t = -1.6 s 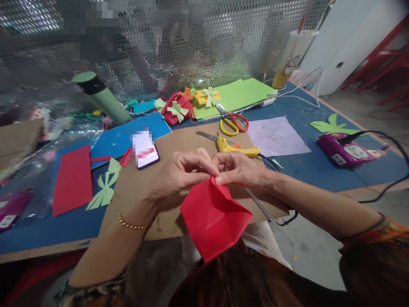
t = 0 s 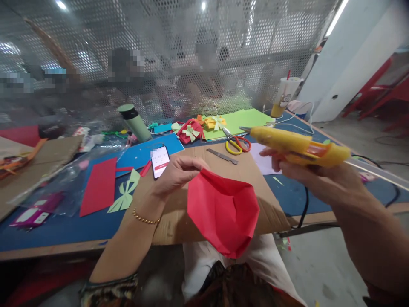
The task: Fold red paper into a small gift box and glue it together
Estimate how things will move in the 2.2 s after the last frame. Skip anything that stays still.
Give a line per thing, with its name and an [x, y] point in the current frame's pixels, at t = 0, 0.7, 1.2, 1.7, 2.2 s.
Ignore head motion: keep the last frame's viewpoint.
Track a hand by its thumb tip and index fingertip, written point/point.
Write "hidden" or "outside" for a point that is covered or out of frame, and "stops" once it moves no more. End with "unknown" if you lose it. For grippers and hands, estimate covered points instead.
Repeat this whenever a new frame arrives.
folded red paper box: [223, 212] [228, 223] [223, 225] stops
yellow hot glue gun: [299, 148] [261, 188] [260, 195] stops
left hand: [211, 174]/[208, 176] [210, 177]/[208, 180] [211, 179]/[210, 184] stops
right hand: [276, 160]/[266, 156] [253, 203]/[259, 206] [257, 210]/[260, 209] [255, 210]/[262, 210] [254, 211]/[268, 211]

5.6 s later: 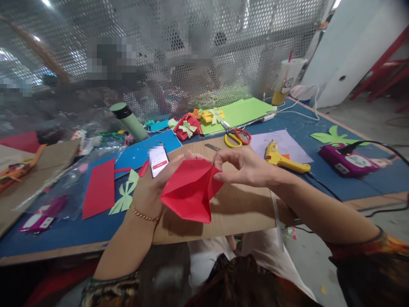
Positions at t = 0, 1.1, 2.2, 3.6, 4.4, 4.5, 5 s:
folded red paper box: [190, 190] [206, 190] [211, 187] [211, 168] [214, 168] [214, 168] [217, 172]
right hand: [214, 179]/[221, 174] [216, 171]/[215, 170] [208, 158]/[218, 167] [210, 160]/[217, 162] stops

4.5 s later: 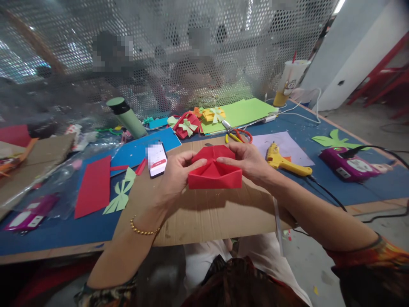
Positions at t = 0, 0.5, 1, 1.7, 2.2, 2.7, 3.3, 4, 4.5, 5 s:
folded red paper box: [215, 169] [218, 173] [223, 179] [226, 175] [228, 175] [229, 177] [231, 176] [231, 175] [232, 177] [232, 180]
left hand: [213, 160]/[209, 161] [217, 164]/[213, 164] [218, 169]/[213, 173] [213, 163]/[220, 166] [211, 165]/[215, 173] [216, 168]/[219, 171] [216, 167]/[213, 179] [217, 165]/[222, 161] [215, 166]/[225, 164] [217, 168]/[223, 158]

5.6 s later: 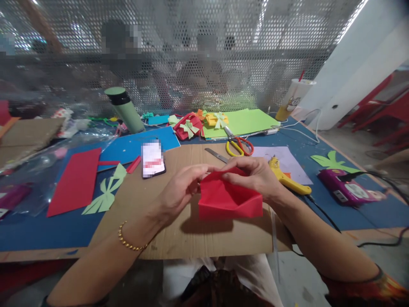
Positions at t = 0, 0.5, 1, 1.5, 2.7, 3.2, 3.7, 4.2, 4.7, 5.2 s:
folded red paper box: [230, 195] [222, 203] [223, 199] [222, 193] [227, 194] [218, 199] [210, 181] [210, 182] [210, 184] [211, 185]
left hand: [215, 174]/[221, 175] [219, 182]/[215, 184] [220, 179]/[217, 182] [218, 179]/[225, 168] [207, 183]/[223, 168] [219, 177]/[222, 173] [213, 166]/[211, 161] [206, 167]/[209, 163] [206, 169]/[211, 167] [207, 171]/[212, 170]
right hand: [220, 177]/[220, 177] [216, 181]/[213, 185] [216, 179]/[213, 181] [217, 175]/[214, 172] [220, 174]/[214, 175] [214, 181]/[206, 183] [222, 170]/[215, 164] [225, 166]/[218, 167] [229, 165]/[225, 180] [229, 166]/[230, 180]

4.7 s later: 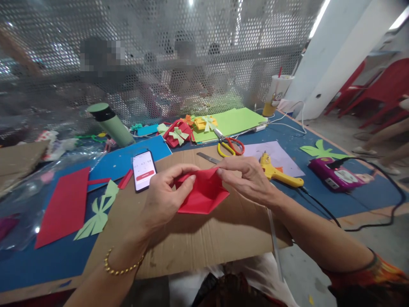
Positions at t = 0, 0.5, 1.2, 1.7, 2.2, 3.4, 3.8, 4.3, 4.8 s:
folded red paper box: [202, 191] [203, 192] [206, 198] [206, 199] [204, 196] [211, 193] stops
left hand: [196, 177]/[201, 174] [197, 178]/[202, 176] [200, 181]/[207, 180] [201, 182]/[207, 180] [198, 181]/[206, 179] [196, 177]/[200, 177] stops
right hand: [218, 170]/[217, 184] [219, 170]/[223, 183] [202, 177]/[211, 184] [205, 176]/[213, 186] unknown

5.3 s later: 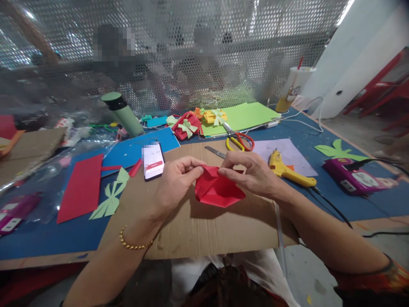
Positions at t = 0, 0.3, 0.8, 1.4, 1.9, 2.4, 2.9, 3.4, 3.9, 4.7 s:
left hand: [206, 168]/[209, 169] [209, 167]/[209, 166] [213, 169]/[209, 171] [213, 171]/[208, 171] [212, 165]/[209, 169] [207, 163]/[207, 171] [207, 164]/[205, 172] [213, 165]/[209, 168] [213, 168]/[208, 171] [206, 162]/[198, 176]

